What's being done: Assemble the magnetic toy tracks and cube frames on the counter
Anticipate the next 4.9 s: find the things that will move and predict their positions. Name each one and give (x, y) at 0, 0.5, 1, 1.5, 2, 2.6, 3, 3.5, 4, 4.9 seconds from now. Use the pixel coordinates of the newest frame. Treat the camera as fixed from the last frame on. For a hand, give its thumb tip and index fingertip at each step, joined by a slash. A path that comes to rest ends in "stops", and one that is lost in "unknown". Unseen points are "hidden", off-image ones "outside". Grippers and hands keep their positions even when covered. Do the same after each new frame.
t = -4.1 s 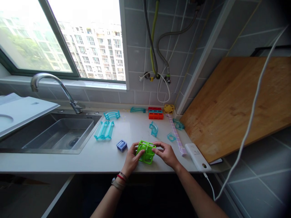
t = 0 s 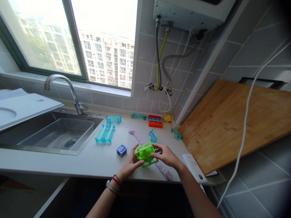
green cube frame assembly: (146, 154) (167, 123) (169, 120) stops
teal curved track: (153, 136) (153, 136) (153, 136) (153, 136) (153, 136) (153, 138) (153, 138) (151, 135) (131, 135) (120, 133)
left hand: (142, 160)/(139, 144) (140, 155)/(142, 151) (138, 155)/(141, 153) (139, 155)/(142, 153) (139, 157)/(141, 152) (138, 160)/(141, 153) (138, 159)/(141, 152) (137, 159)/(140, 152) (139, 160)/(142, 153) (138, 156)/(140, 153)
right hand: (151, 155)/(150, 144) (169, 124)/(166, 118) (172, 121)/(168, 116) (170, 121)/(168, 117) (164, 122)/(165, 122) (150, 137)/(155, 135) (152, 137)/(154, 135) (151, 137)/(149, 132) (134, 131)/(125, 133) (133, 129)/(128, 125)

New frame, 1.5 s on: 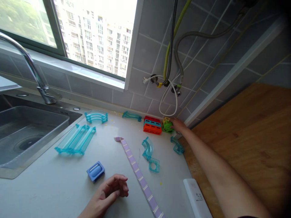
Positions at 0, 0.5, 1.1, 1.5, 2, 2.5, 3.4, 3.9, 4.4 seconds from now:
teal curved track: (147, 149) (147, 149) (147, 151) (148, 150) (145, 145) (115, 147) (100, 140) stops
teal curved track: (177, 145) (177, 145) (177, 145) (177, 145) (177, 145) (177, 145) (177, 145) (174, 143) (172, 142)
left hand: (121, 189)/(126, 182) (121, 190)/(126, 179) (119, 197)/(126, 182) (118, 195)/(125, 180) (118, 195)/(125, 180) (120, 195)/(126, 182) (119, 190)/(124, 181) (120, 191)/(123, 180) (120, 188)/(122, 179)
right hand: (171, 128)/(169, 121) (163, 129)/(165, 129) (143, 148)/(150, 145) (146, 148)/(149, 145) (144, 148)/(142, 140) (121, 142)/(107, 144) (120, 138)/(114, 131) unknown

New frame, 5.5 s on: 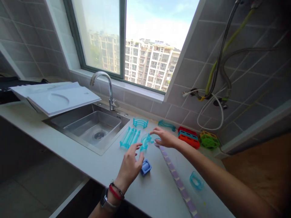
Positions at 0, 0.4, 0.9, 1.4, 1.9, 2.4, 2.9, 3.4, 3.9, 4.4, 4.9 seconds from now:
teal curved track: (145, 144) (154, 141) (162, 138) (157, 139) (158, 139) stops
teal curved track: (154, 139) (169, 132) (179, 131) (161, 131) (158, 133) stops
left hand: (143, 152)/(145, 145) (152, 141)/(152, 129) (164, 139)/(169, 130) (154, 141)/(153, 132) (157, 140)/(152, 132) (155, 140)/(152, 132) (155, 140)/(152, 131) (153, 141)/(151, 131) (154, 138)/(151, 131) stops
right hand: (157, 140)/(150, 135) (169, 135)/(167, 129) (179, 136)/(177, 129) (162, 134)/(159, 129) (159, 134)/(157, 130) (159, 135)/(157, 130) (162, 135)/(161, 127) (166, 144)/(168, 136) (166, 143)/(168, 136) (161, 133)/(161, 127) (163, 134)/(161, 130)

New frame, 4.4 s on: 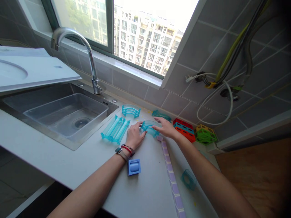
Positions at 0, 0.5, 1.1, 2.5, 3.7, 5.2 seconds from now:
teal curved track: (150, 130) (149, 130) (150, 129) (152, 134) (152, 132) (145, 121)
teal curved track: (151, 125) (150, 125) (151, 124) (153, 128) (162, 121) (145, 118)
left hand: (145, 132)/(143, 123) (146, 131)/(144, 123) (147, 131)/(145, 121) (151, 134)/(147, 122) (152, 131)/(147, 123) (151, 137)/(152, 137)
right hand: (153, 125)/(154, 118) (155, 127)/(154, 122) (155, 127)/(155, 120) (153, 133)/(159, 130) (156, 126)/(157, 124) (147, 121)/(147, 118)

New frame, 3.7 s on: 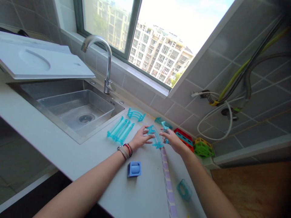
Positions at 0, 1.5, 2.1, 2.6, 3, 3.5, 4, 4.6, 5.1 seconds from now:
teal curved track: (155, 137) (149, 126) stops
teal curved track: (165, 128) (149, 123) stops
left hand: (156, 136)/(151, 128) (154, 142)/(155, 142) stops
right hand: (160, 132)/(160, 130) (151, 127)/(150, 123) (149, 126)/(150, 121) (149, 128)/(149, 122) (150, 126)/(151, 122) stops

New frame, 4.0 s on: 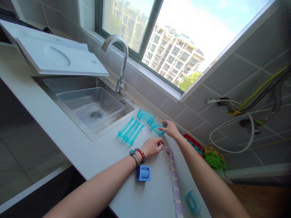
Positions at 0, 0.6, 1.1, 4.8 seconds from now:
teal square ring piece: (193, 203) (193, 203) (193, 203) (196, 209)
left hand: (163, 146)/(164, 147) (162, 146)/(164, 147) (162, 146)/(164, 147) outside
right hand: (159, 129)/(162, 124) (159, 129)/(162, 124) (158, 128)/(162, 124) (192, 202)/(194, 195)

